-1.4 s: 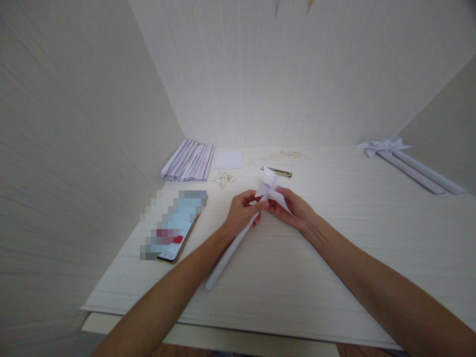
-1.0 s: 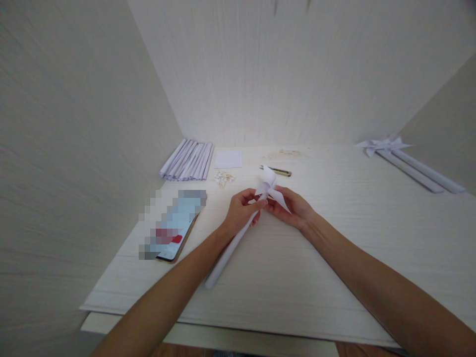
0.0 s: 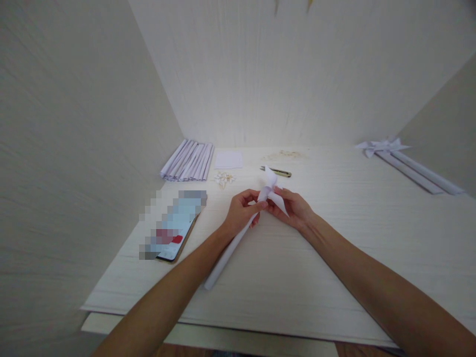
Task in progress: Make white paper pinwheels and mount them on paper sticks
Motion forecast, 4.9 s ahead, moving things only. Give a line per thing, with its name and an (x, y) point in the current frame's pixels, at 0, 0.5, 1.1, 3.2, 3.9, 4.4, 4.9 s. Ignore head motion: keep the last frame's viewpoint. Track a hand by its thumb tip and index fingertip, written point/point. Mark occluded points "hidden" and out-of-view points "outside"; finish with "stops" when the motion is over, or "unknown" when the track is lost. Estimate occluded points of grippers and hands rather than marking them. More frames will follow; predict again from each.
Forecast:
white paper pinwheel on a stick: (251, 219) (250, 208) (268, 199) (257, 179) stops
left hand: (272, 203)/(264, 201) (262, 189)/(260, 188) (275, 206)/(279, 206) (264, 198)/(269, 206) (265, 197)/(267, 206) stops
right hand: (271, 188)/(271, 190) (275, 184)/(265, 185) (285, 177)/(283, 178) unknown

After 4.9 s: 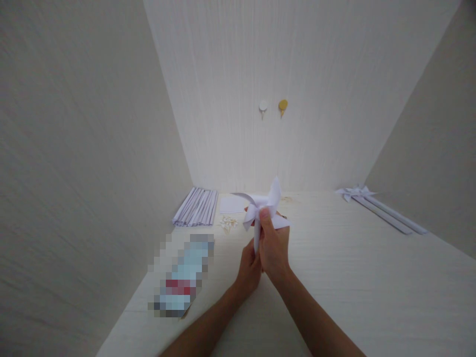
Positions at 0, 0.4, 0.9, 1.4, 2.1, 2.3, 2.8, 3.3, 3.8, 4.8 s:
white paper pinwheel on a stick: (257, 227) (259, 227) (260, 225) (260, 224) (259, 224) (257, 220) (264, 222) (271, 226) (273, 227) (259, 198)
left hand: (267, 244)/(267, 252) (265, 244)/(266, 258) (266, 243)/(266, 256) (266, 244)/(264, 259) (266, 244)/(264, 260) (265, 242)/(263, 258) (267, 244)/(264, 260) (270, 248)/(266, 265) (271, 250)/(267, 266) (262, 239)/(265, 249)
right hand: (262, 209)/(255, 217) (298, 208)/(264, 205) (277, 220)/(273, 208) (295, 211)/(296, 194) (310, 210)/(296, 211) (300, 212)/(290, 219) (297, 207)/(288, 202) (288, 213)/(279, 217) (286, 213)/(282, 214) (247, 227)/(241, 237)

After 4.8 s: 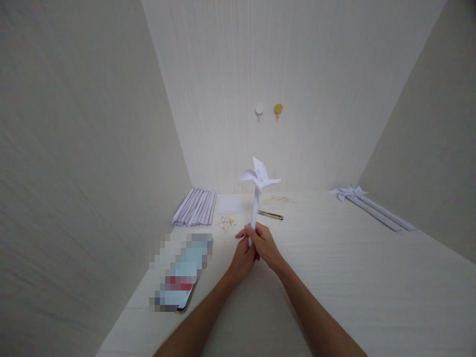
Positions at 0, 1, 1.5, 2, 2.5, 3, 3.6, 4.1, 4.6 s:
white paper pinwheel on a stick: (257, 197) (265, 190) (268, 191) stops
left hand: (260, 236)/(263, 245) (260, 241)/(261, 252) stops
right hand: (245, 224)/(240, 235) (255, 221)/(255, 231) (253, 221)/(264, 227) (253, 222)/(263, 227) (254, 222)/(265, 228) stops

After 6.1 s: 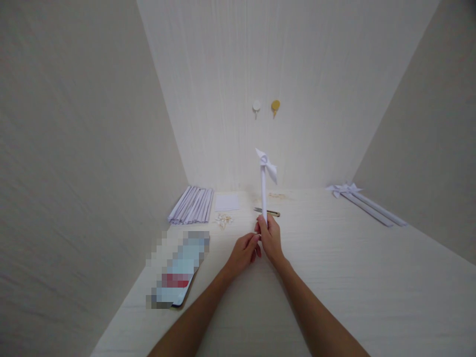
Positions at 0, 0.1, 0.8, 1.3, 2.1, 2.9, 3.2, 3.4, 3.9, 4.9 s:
white paper pinwheel on a stick: (264, 186) (264, 185) (339, 195) (347, 201) (348, 199) (345, 198) (345, 198) (345, 197) (349, 202) (349, 202)
left hand: (259, 234)/(262, 246) (259, 234)/(263, 244) (263, 242)/(264, 243) stops
right hand: (260, 216)/(259, 225) (263, 215)/(260, 224) (355, 213)/(360, 215) (364, 213)/(369, 213) (361, 212)/(368, 213) (357, 210)/(364, 210) (356, 209)/(363, 209) (357, 207)/(363, 207) (299, 206)/(298, 211) (265, 223)/(266, 230)

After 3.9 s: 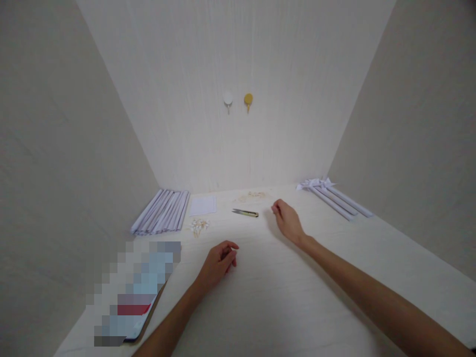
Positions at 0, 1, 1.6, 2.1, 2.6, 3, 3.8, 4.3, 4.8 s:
left hand: (237, 251)/(239, 250) (237, 252)/(240, 253) (204, 218)/(206, 222) (191, 204)/(190, 207) (172, 227)/(177, 229) (162, 234)/(166, 235) (179, 215)/(183, 217) (207, 207)/(204, 205) (214, 206)/(206, 203)
right hand: (275, 207)/(274, 212) (239, 228)/(241, 235) (236, 233)/(236, 237) stops

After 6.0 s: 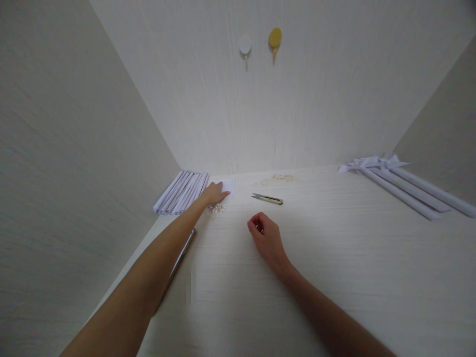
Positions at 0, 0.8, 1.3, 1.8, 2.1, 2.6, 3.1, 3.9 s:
white paper square: (225, 186) (225, 184) (225, 171) (251, 220) (246, 226) (254, 240) (257, 231) (248, 224)
left hand: (229, 192)/(221, 187) (229, 192)/(220, 178) (221, 171)/(221, 174) (237, 225)/(240, 223) (230, 232)/(233, 233) (237, 232)/(242, 238) (227, 231)/(229, 211) (238, 235)/(238, 236)
right hand: (251, 223)/(251, 228) (251, 223)/(251, 228) (251, 223)/(251, 228) (251, 225)/(252, 225) (275, 208)/(268, 216) (269, 232)/(275, 235) (274, 227)/(279, 230) (268, 242)/(265, 232)

